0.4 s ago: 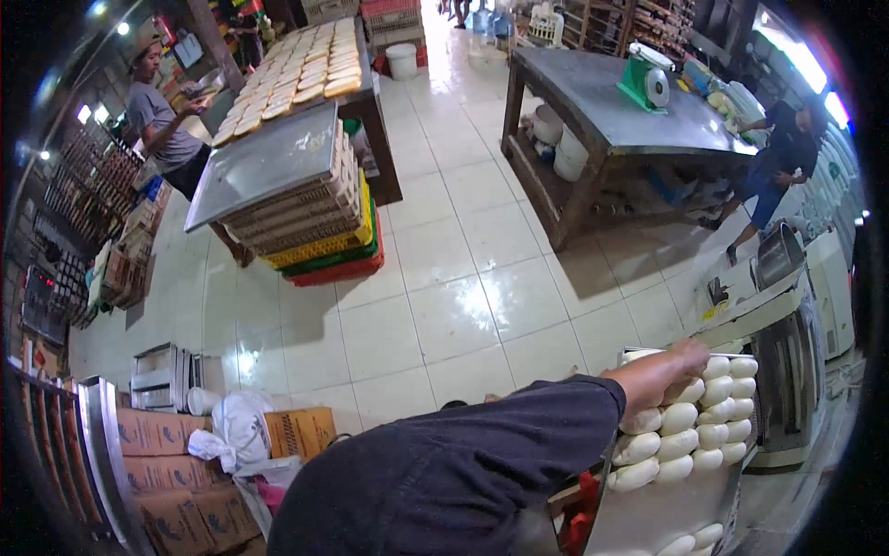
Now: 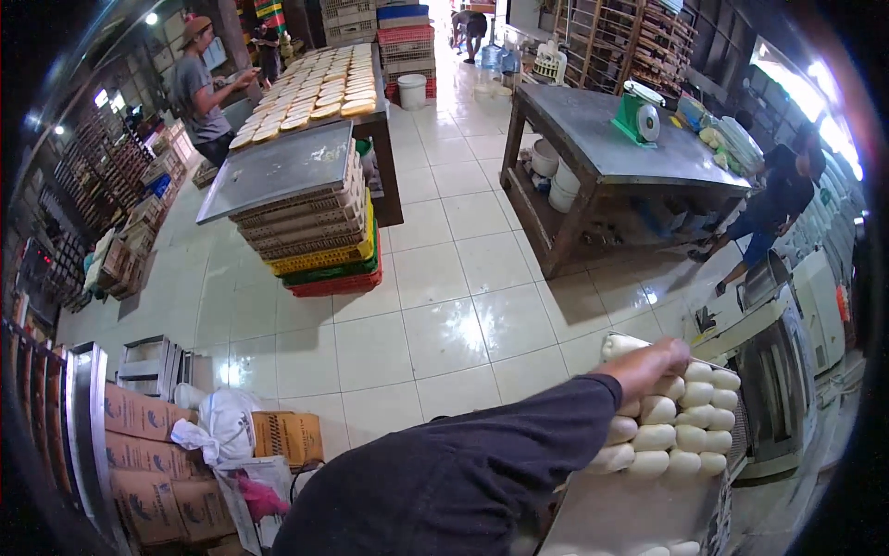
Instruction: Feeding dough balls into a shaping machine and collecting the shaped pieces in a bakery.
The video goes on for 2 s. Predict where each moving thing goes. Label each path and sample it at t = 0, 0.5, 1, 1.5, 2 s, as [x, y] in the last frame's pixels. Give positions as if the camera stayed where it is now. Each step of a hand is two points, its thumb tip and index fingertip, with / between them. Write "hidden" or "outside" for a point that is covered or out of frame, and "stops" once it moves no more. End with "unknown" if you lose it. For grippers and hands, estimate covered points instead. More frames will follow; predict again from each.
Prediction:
metal baking tray with shaped dough pieces: [636, 509] [577, 519] [439, 462] [316, 328] [241, 257]
left hand: [677, 374]/[670, 375] [578, 355]/[564, 367] [354, 333]/[364, 346] [235, 320]/[249, 330] [187, 330]/[203, 334]
right hand: [597, 480]/[602, 485] [596, 477]/[602, 478] [543, 444]/[549, 443] [443, 324]/[445, 326] [312, 164]/[324, 179]

